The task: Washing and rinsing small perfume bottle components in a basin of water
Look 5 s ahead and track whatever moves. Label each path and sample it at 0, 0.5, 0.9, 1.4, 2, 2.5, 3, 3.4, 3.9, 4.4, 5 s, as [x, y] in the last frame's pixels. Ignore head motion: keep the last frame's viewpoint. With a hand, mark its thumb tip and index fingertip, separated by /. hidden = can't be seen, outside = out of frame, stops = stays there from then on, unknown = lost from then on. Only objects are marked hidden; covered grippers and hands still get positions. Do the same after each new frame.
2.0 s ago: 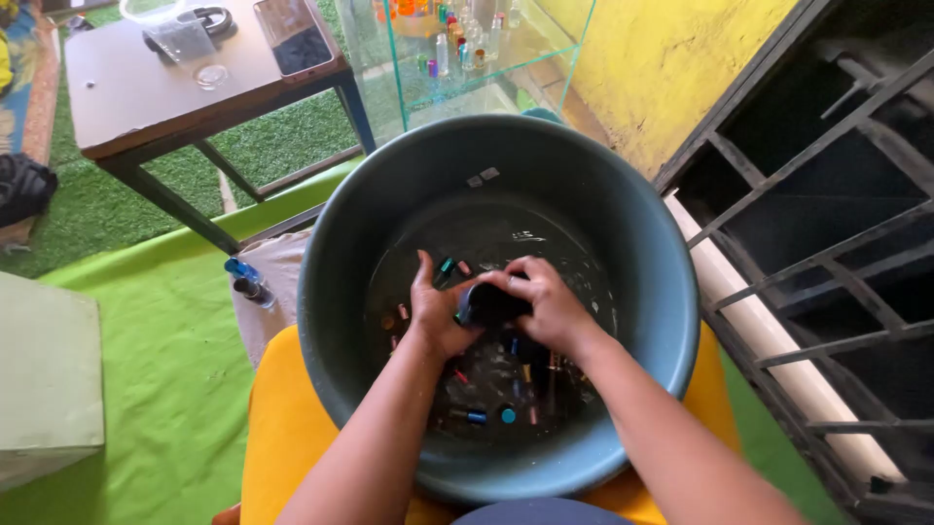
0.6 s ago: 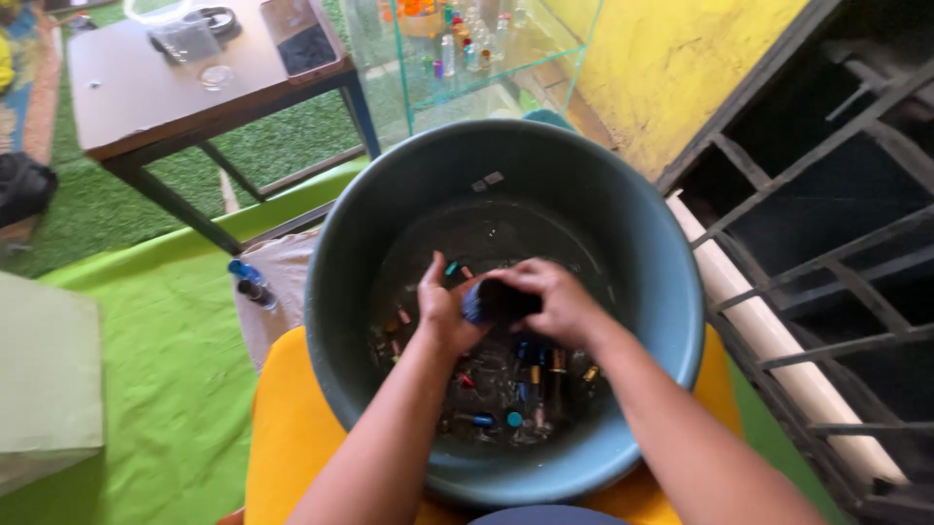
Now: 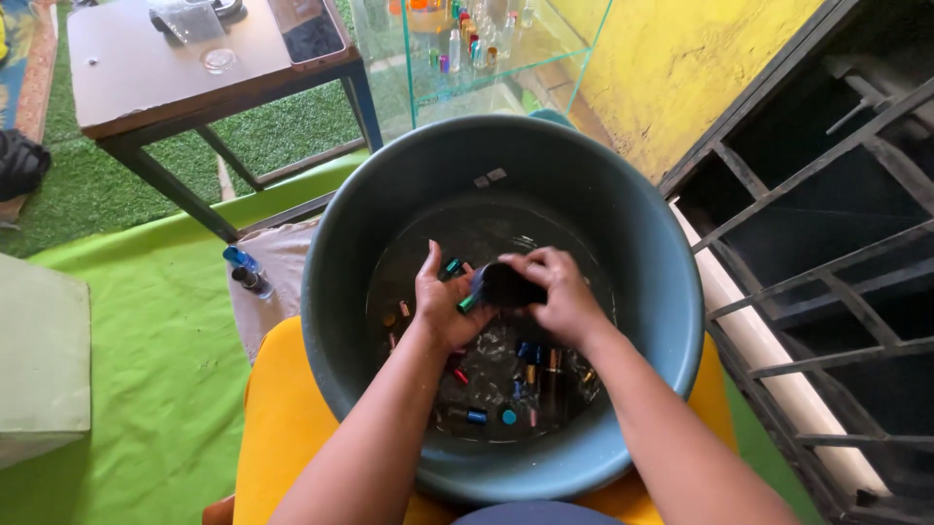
black scrub brush with blue bristles: [506, 287] [488, 301] [510, 283] [516, 278] [532, 374] stops
green metallic perfume bottle cap: [467, 303] [461, 301] [456, 300] [460, 296] [463, 312] [465, 324] [470, 317] [474, 313] [460, 310] [484, 298] [522, 278]
small clear glass perfume bottle: [479, 286] [473, 284] [469, 282] [475, 281] hidden hidden hidden hidden hidden [481, 292] [518, 293]
left hand: [428, 245]/[491, 270] [411, 242]/[495, 266] [406, 250]/[479, 267] [412, 247]/[485, 262] [449, 270]/[464, 275] [473, 274]/[482, 280] [467, 273]/[478, 276] [465, 284]/[476, 273] [452, 277]/[462, 278] [479, 255]/[466, 256] [512, 274]/[509, 254]
right hand: [515, 315]/[503, 259] [497, 326]/[480, 273] [506, 319]/[509, 266] [512, 315]/[517, 255] [603, 245]/[591, 244] [570, 231]/[551, 244] [538, 244]/[524, 255] [521, 269]/[500, 271] [509, 272]/[486, 276] [485, 284]/[487, 293] [511, 291]/[520, 269]

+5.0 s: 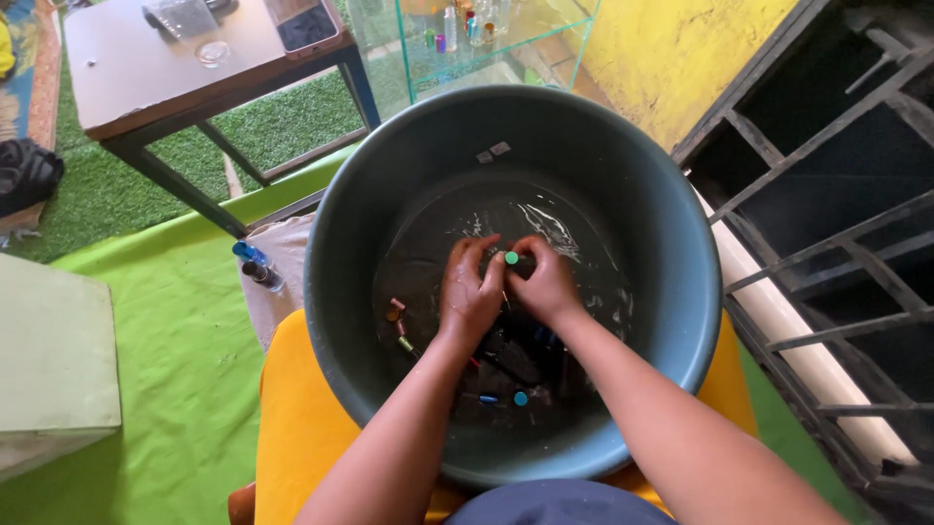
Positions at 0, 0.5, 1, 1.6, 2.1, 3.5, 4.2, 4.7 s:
small clear glass perfume bottle: [509, 273] hidden hidden [518, 281] [499, 276] hidden [542, 298] [541, 230]
left hand: [501, 254]/[497, 234] [514, 261]/[493, 271] [497, 268]/[499, 298] [514, 276]/[517, 267] [485, 248]/[484, 279] [503, 273]/[503, 287] [505, 277]/[505, 287] [480, 254]/[487, 267]
right hand: [503, 272]/[512, 250] [503, 301]/[504, 293] [505, 286]/[518, 292] [524, 289]/[527, 286] [503, 283]/[511, 273] [566, 309]/[561, 294] [563, 309]/[556, 297] [531, 241]/[563, 194]

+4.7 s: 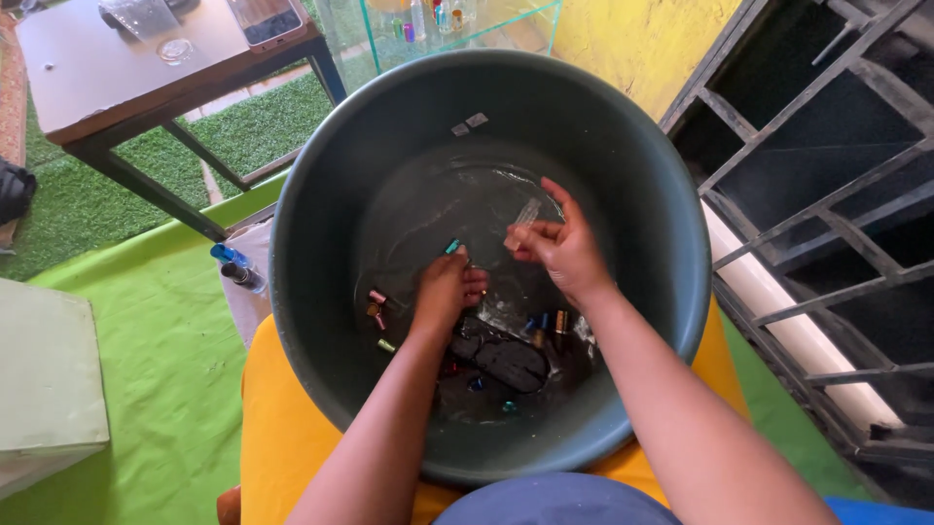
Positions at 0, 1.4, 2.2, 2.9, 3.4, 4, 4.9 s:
left hand: [465, 248]/[473, 261] [463, 244]/[469, 252] [506, 259]/[500, 234] [460, 248]/[467, 257] [452, 254]/[461, 257] [433, 251]/[442, 255] [460, 258]/[452, 246]
right hand: [514, 232]/[543, 183] [519, 226]/[526, 204] [500, 240]/[499, 250] [545, 262]/[522, 265] [609, 236]/[599, 243] [565, 229]/[551, 231] [605, 243]/[591, 249]

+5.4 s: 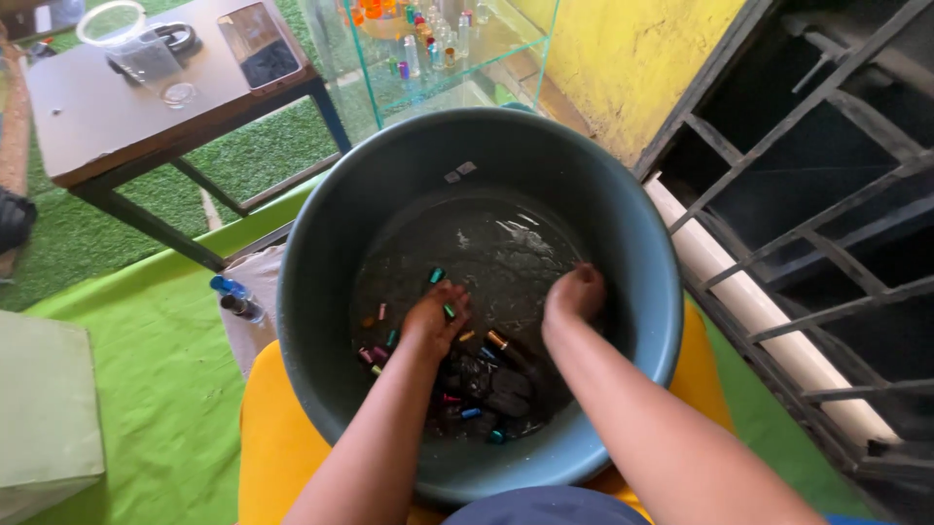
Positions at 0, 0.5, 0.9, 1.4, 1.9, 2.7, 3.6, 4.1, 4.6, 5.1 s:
green metallic perfume bottle cap: [450, 311] [450, 313] hidden hidden hidden hidden [454, 321] [453, 317] [440, 279] [445, 280]
small clear glass perfume bottle: hidden hidden hidden hidden hidden hidden hidden [460, 296] [500, 271] [500, 282]
left hand: [448, 287]/[449, 282] [454, 292]/[454, 284] [454, 276]/[463, 290] [453, 293]/[459, 281] [457, 287]/[460, 290] [447, 293]/[457, 292] [459, 292]/[462, 287] [453, 275]/[463, 280] [447, 288]/[443, 247] [459, 282]/[453, 268]
right hand: [589, 266]/[580, 265] [574, 261]/[553, 263] [564, 255]/[550, 251] [513, 247]/[500, 259] [500, 260]/[479, 276] [553, 272]/[539, 276] [492, 253]/[481, 260] [461, 297]/[453, 279] [487, 266]/[491, 259] [481, 272]/[484, 262]

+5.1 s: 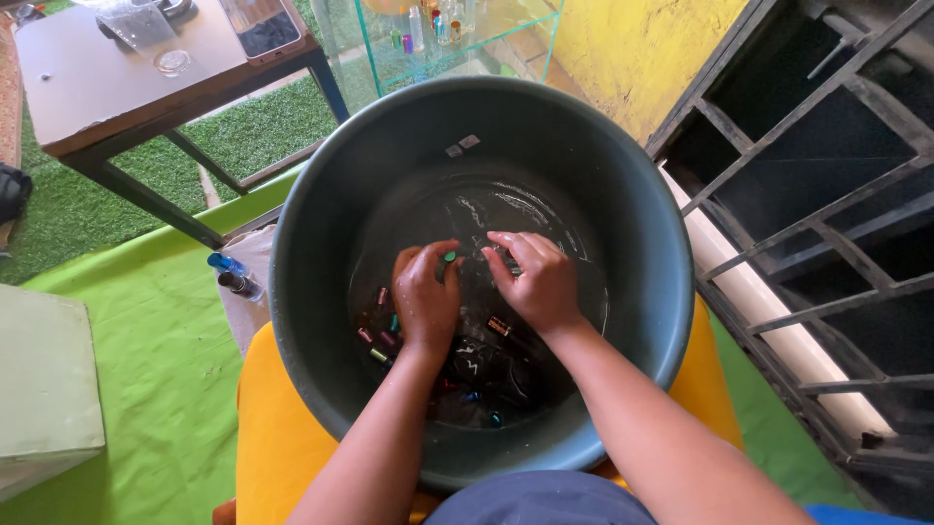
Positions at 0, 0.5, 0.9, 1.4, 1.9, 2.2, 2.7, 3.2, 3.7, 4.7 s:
green metallic perfume bottle cap: [450, 257] [445, 255] [455, 265] [457, 267] [458, 265] [460, 262] [442, 254] [448, 208] hidden hidden
small clear glass perfume bottle: [505, 258] [500, 249] [479, 255] [476, 261] [477, 260] [483, 261] [492, 261] [504, 205] [507, 212] [510, 9]
left hand: [463, 259]/[457, 245] [455, 258]/[450, 247] [441, 247]/[460, 257] [447, 246]/[464, 260] [446, 253]/[461, 260] [454, 258]/[457, 250] [449, 259]/[444, 244] [441, 199]/[442, 212] [435, 285]/[434, 282] [407, 74]/[405, 70]
right hand: [485, 248]/[489, 239] [489, 244]/[493, 230] [491, 239]/[492, 234] [482, 247]/[487, 245] [481, 252]/[485, 245] [478, 265]/[476, 250] [494, 271]/[494, 257] [494, 211]/[484, 185] [509, 225]/[499, 205] [502, 24]/[507, 10]

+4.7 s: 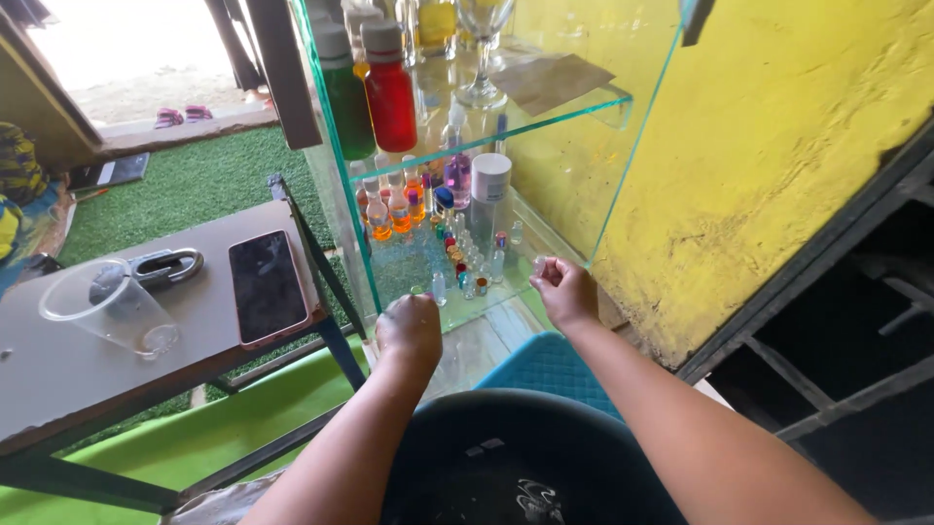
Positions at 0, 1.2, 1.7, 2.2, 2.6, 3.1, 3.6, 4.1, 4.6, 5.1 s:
left hand: [424, 329]/[422, 323] [456, 486]/[440, 435] outside outside outside outside outside outside outside outside
right hand: [531, 282]/[536, 269] [572, 379]/[565, 376] outside outside outside outside outside outside outside outside

